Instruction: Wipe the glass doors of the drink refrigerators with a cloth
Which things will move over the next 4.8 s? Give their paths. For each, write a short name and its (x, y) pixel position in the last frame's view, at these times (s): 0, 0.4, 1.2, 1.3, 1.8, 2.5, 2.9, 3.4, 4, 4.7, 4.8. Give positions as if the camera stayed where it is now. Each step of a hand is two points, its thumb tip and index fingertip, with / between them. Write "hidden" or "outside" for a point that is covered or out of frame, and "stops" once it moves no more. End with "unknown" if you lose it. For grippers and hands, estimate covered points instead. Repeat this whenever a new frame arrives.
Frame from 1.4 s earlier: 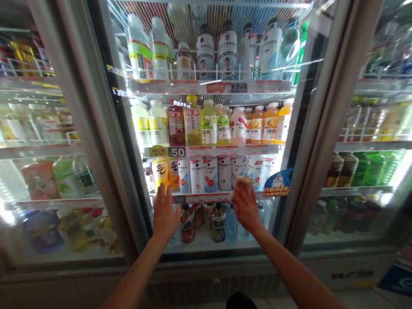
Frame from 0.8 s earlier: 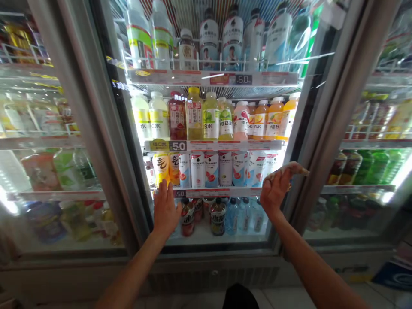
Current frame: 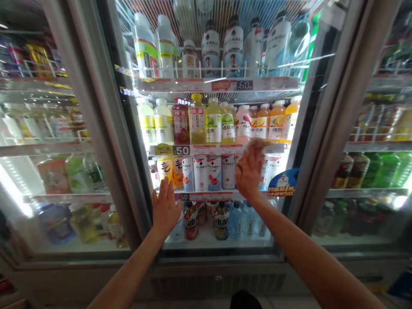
small beige cloth: (258, 146) (239, 140) (162, 158) (151, 189) (140, 159) (212, 104) (232, 104) (243, 75) (180, 86) (156, 58) (259, 22)
left hand: (177, 200)/(171, 182) (167, 199)/(161, 181) (146, 203)/(136, 185) (142, 204)/(133, 185) (138, 189)/(126, 169) (156, 152)/(148, 130) (171, 140)/(163, 124) (169, 130)/(158, 115) (161, 134)/(159, 117) (151, 140)/(153, 123) (146, 136)/(143, 118)
right hand: (237, 171)/(240, 155) (221, 168)/(222, 151) (170, 186)/(157, 175) (163, 199)/(147, 192) (153, 171)/(137, 164) (212, 130)/(205, 114) (221, 130)/(219, 112) (229, 107)/(227, 87) (194, 111)/(179, 102) (202, 49)/(190, 49) (266, 33)/(253, 27)

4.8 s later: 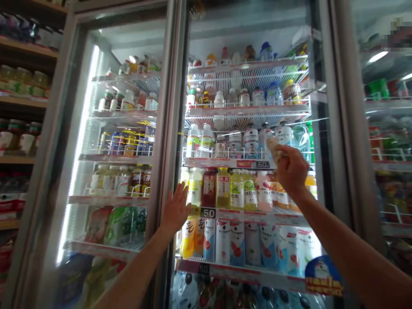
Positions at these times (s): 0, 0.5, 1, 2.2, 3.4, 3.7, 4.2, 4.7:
small beige cloth: (274, 149) (219, 161) (217, 140) (213, 216) (301, 238) (282, 240) (240, 250) (254, 302)
left hand: (188, 202)/(189, 187) (190, 197)/(190, 182) (181, 196)/(180, 182) unknown
right hand: (280, 156)/(271, 149) (224, 177)/(215, 164) (214, 164)/(208, 151) (233, 231)/(219, 223) (297, 274)/(293, 256) (281, 273)/(275, 260) (252, 283)/(240, 266) outside/(254, 297)

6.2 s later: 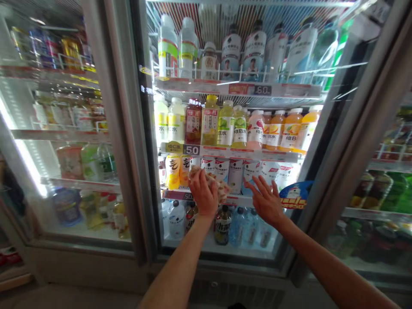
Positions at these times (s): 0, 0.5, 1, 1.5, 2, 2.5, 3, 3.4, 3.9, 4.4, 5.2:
small beige cloth: (212, 184) (190, 176) (211, 177) (213, 169) (204, 161) (173, 140) (174, 143) (163, 148) (182, 153) (199, 161) (277, 175)
left hand: (214, 184)/(204, 171) (193, 184)/(191, 172) (208, 182)/(208, 167) (213, 176)/(214, 161) (207, 166)/(204, 154) (193, 158)/(181, 140) (197, 163)/(187, 146) (189, 162)/(182, 148) (196, 172)/(196, 159) (207, 178)/(213, 166) (262, 186)/(279, 181)
right hand: (254, 196)/(246, 184) (251, 197)/(251, 185) (252, 197)/(249, 184) (255, 197)/(250, 184) (209, 164)/(202, 153) (255, 169)/(253, 152) (256, 182)/(261, 167) (255, 183)/(260, 167) (254, 183)/(261, 167) (272, 184)/(278, 169) (301, 193)/(309, 177)

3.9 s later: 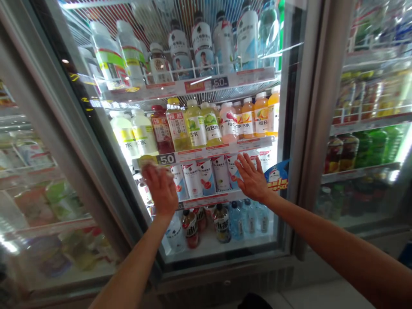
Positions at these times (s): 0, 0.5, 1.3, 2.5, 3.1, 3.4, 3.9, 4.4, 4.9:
small beige cloth: (151, 168) (173, 171) (255, 164) (218, 196) (142, 166) (129, 185) (109, 152) (173, 140) (209, 143)
left hand: (173, 182)/(166, 170) (188, 185)/(187, 173) (243, 178)/(258, 169) (208, 201)/(221, 196) (159, 187)/(157, 173) (152, 199)/(144, 186) (148, 160)/(130, 144) (181, 157)/(182, 140) (200, 159)/(212, 148)
right hand: (236, 177)/(236, 161) (252, 174)/(251, 159) (280, 175)/(281, 158) (240, 186)/(232, 171) (227, 187)/(218, 172) (229, 184)/(220, 169) (243, 165)/(241, 147) (236, 163)/(236, 144) (231, 162)/(229, 141)

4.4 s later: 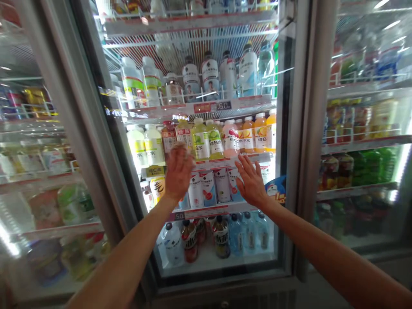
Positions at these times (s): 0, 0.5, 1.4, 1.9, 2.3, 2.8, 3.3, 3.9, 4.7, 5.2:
small beige cloth: (181, 154) (212, 157) (197, 138) (267, 130) (267, 118) (209, 114) (122, 160) (159, 180) (220, 177) (256, 181)
left hand: (187, 169)/(189, 154) (204, 172)/(215, 162) (197, 166)/(188, 147) (184, 172)/(170, 153) (179, 173)/(162, 155) (159, 171)/(140, 155) (127, 184)/(106, 166) (145, 229)/(136, 212) (196, 225)/(194, 208) (202, 227)/(201, 210)
right hand: (236, 177)/(236, 161) (231, 175)/(230, 158) (190, 158)/(187, 140) (248, 147)/(258, 129) (245, 138)/(252, 118) (206, 141)/(201, 122) (137, 164)/(121, 160) (172, 207)/(156, 199) (223, 203)/(212, 195) (251, 201)/(247, 188)

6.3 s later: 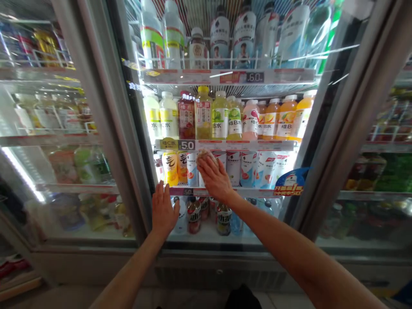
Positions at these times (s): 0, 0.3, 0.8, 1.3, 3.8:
small beige cloth: (205, 159) (178, 160) (157, 195) (206, 154) (176, 213)
left hand: (177, 201)/(169, 185) (162, 202)/(154, 186) (151, 204)/(143, 187) (174, 192)/(167, 174) (143, 181)/(138, 170)
right hand: (207, 186)/(197, 174) (185, 191)/(173, 181) (165, 201)/(152, 194) (204, 181)/(196, 170) (181, 201)/(180, 202)

